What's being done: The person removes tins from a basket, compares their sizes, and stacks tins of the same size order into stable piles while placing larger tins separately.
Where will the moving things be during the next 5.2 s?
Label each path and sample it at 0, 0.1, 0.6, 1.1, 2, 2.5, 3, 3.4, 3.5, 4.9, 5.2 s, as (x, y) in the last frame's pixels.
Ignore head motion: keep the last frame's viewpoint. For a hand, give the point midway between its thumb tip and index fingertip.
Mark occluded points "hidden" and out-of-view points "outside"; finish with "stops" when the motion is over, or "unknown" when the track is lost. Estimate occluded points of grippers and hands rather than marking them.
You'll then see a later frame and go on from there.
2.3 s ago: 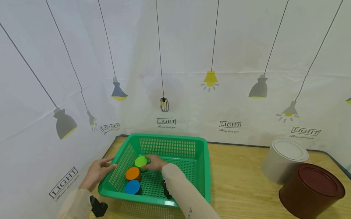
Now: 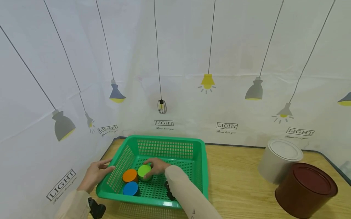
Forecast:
small green round tin: (145, 172) (145, 172) (144, 173) (145, 173) (152, 163) (172, 161) (205, 164) (222, 167) (228, 169) (234, 191) (235, 190)
right hand: (146, 168) (146, 169) (146, 169) (147, 169) (154, 158) (172, 155) (201, 156) (217, 159) (222, 161) (229, 182) (231, 180)

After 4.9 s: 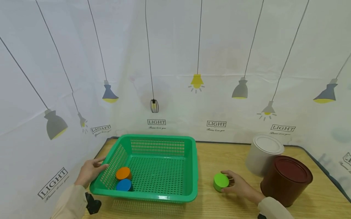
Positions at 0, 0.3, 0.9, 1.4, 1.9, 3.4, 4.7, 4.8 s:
right hand: (218, 177) (220, 174) (204, 154) (171, 147) (146, 148) (132, 165) (130, 169) (130, 169)

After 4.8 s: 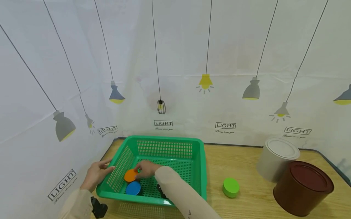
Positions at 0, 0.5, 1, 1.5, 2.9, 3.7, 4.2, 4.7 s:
small orange round tin: (131, 176) (132, 177) (134, 176) (136, 176) (142, 176) (147, 169) (147, 165) (153, 164)
right hand: (137, 171) (137, 171) (141, 171) (140, 170) (144, 173) (148, 166) (149, 162) (154, 161)

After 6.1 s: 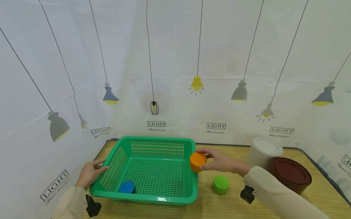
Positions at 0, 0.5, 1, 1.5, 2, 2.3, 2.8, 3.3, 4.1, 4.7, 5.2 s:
small orange round tin: (198, 162) (215, 165) (222, 175) stops
right hand: (197, 157) (213, 160) (218, 169) (219, 172) (220, 169) (216, 156) (183, 147) (150, 149) (135, 166) (132, 180) (135, 182)

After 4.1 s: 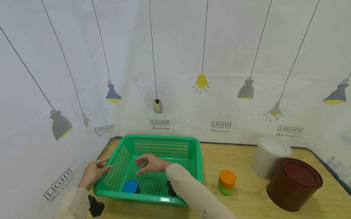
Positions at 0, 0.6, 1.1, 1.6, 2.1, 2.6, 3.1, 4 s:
small blue round tin: (131, 187) (130, 187) (134, 188) (136, 184) (137, 184) (139, 181) (141, 173) (160, 164)
right hand: (138, 165) (135, 179) (138, 182) (141, 179) (140, 178) (141, 177) (143, 169) (160, 162)

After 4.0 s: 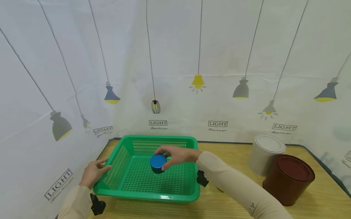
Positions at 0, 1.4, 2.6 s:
small blue round tin: (159, 163) (218, 166) hidden
right hand: (159, 160) (215, 161) unknown

